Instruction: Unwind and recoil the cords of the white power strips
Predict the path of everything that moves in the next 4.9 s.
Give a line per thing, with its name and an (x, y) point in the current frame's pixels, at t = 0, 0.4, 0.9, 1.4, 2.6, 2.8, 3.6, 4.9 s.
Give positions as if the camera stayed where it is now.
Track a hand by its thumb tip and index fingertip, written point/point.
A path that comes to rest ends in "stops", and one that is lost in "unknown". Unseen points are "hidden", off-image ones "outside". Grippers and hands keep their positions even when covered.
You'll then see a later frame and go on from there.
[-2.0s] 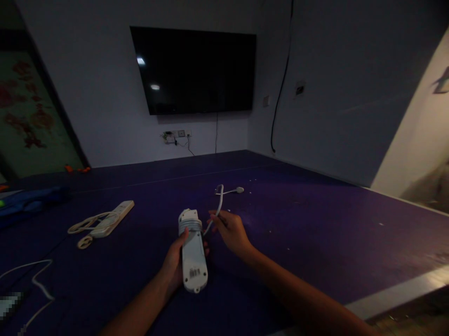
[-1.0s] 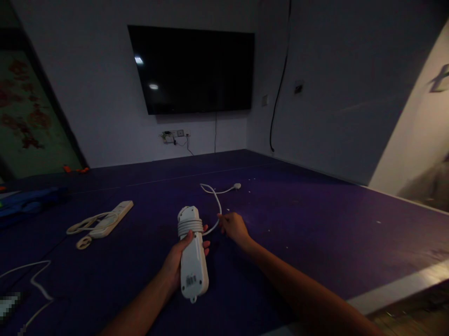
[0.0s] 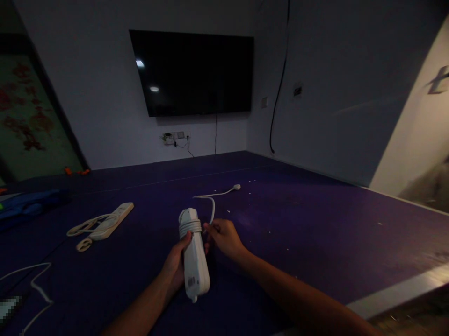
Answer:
white power strip with blue sockets and white cord: (194, 252) (197, 253) (194, 253) (193, 253) (198, 244) (199, 243) (191, 238) (193, 241)
left hand: (194, 232)/(202, 235) (190, 229)/(209, 237) (199, 235)/(207, 235) (197, 235)/(205, 236) (203, 243)/(212, 249) (206, 248)/(212, 245) (197, 241)/(205, 235) (196, 241)/(209, 240)
right hand: (204, 224)/(207, 237) (222, 208)/(220, 219) (228, 203)/(226, 215) (205, 225)/(207, 236) (234, 199)/(232, 206) (240, 196)/(236, 201) (226, 213)/(227, 207) (205, 222)/(205, 234)

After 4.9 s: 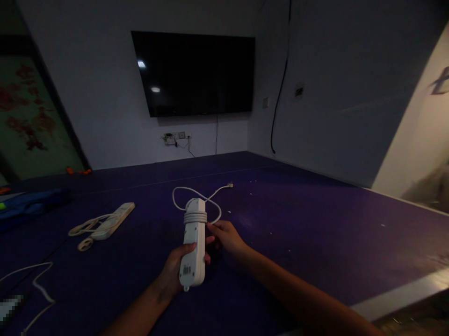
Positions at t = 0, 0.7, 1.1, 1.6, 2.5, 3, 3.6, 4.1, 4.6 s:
white power strip with blue sockets and white cord: (194, 242) (198, 247) (196, 246) (193, 244) (194, 239) (198, 240) (202, 247) (197, 252) (191, 250)
left hand: (196, 242)/(210, 240) (200, 242)/(209, 243) (205, 247)/(211, 241) (198, 240)/(207, 236) (187, 237)/(205, 234) (203, 252)/(211, 243) (203, 255)/(215, 252) (208, 248)/(205, 236) (187, 241)/(206, 232)
right hand: (206, 223)/(205, 235) (225, 205)/(217, 209) (231, 201)/(225, 208) (207, 221)/(207, 230) (228, 200)/(223, 209) (238, 194)/(233, 199) (210, 224)/(210, 229) (213, 218)/(221, 234) (235, 197)/(229, 209)

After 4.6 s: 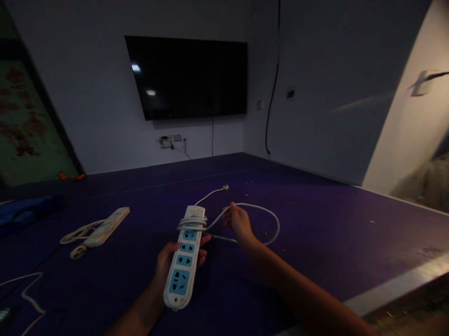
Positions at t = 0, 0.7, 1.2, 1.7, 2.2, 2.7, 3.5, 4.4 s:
left hand: (182, 244)/(201, 234) (184, 235)/(202, 238) (195, 252)/(207, 248) (195, 246)/(209, 247) (193, 245)/(202, 247) (186, 241)/(203, 245) (196, 250)/(209, 250) (187, 235)/(201, 235)
right hand: (230, 199)/(224, 211) (216, 206)/(215, 220) (233, 195)/(228, 205) (206, 219)/(207, 228) (225, 200)/(223, 206) (203, 223)/(204, 231) (231, 197)/(229, 203) (217, 209)/(216, 211)

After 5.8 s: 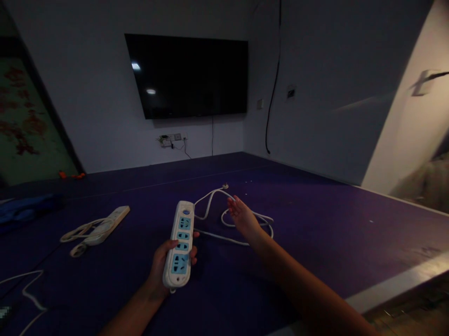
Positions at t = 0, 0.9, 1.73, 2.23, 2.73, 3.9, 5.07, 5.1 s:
white power strip with blue sockets and white cord: (181, 243) (148, 226) (147, 244) (143, 248) (134, 249) (152, 244) (136, 248) (135, 249)
left hand: (181, 242)/(196, 236) (139, 238)/(157, 215) (135, 254)/(156, 234) (171, 209)/(170, 194) (192, 164)/(193, 157) (120, 142)/(103, 124) (156, 145)/(144, 132) (154, 144)/(141, 132)
right hand: (235, 199)/(235, 198) (270, 187)/(267, 188) (259, 186)/(255, 188) (208, 176)/(208, 189) (170, 235)/(173, 235) unknown

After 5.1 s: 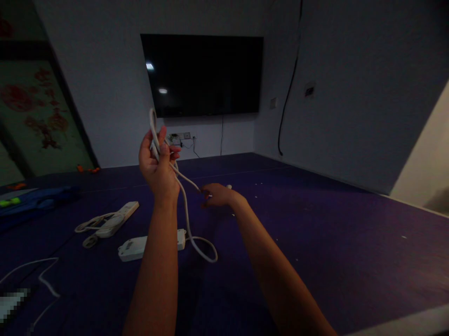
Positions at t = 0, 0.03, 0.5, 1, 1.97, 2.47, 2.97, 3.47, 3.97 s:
white power strip with blue sockets and white cord: (144, 246) (144, 246) (143, 247) (138, 249) (154, 245) (211, 231) (238, 230) (237, 228) (235, 227)
left hand: (168, 142)/(156, 128) (166, 141)/(153, 128) (177, 144)/(161, 132) (171, 146)/(161, 143) (80, 173)/(43, 175) (135, 166)/(137, 165) (128, 181)/(132, 168) (177, 169)/(171, 173) (210, 190)/(198, 190)
right hand: (203, 206)/(199, 197) (202, 201)/(199, 196) (201, 163)/(198, 172) (195, 164)/(192, 174) (169, 226)/(180, 230) (232, 171)/(245, 176) (275, 154)/(265, 171) (250, 163)/(263, 176) (233, 160)/(237, 171)

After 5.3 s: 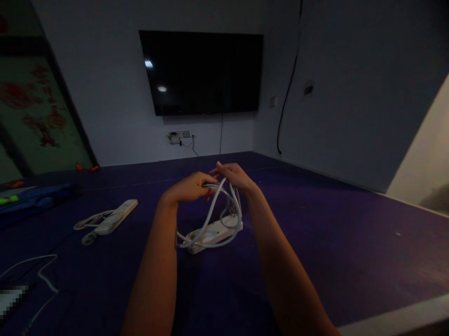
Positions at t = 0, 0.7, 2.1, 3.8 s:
white power strip with blue sockets and white cord: (215, 234) (212, 236) (207, 230) (190, 240)
left hand: (220, 193)/(218, 198) (227, 189)/(213, 194) (219, 171)/(207, 182) (187, 157)/(191, 169)
right hand: (214, 163)/(210, 177) (215, 158)/(211, 175) (220, 169)/(214, 194) (205, 178)/(195, 166)

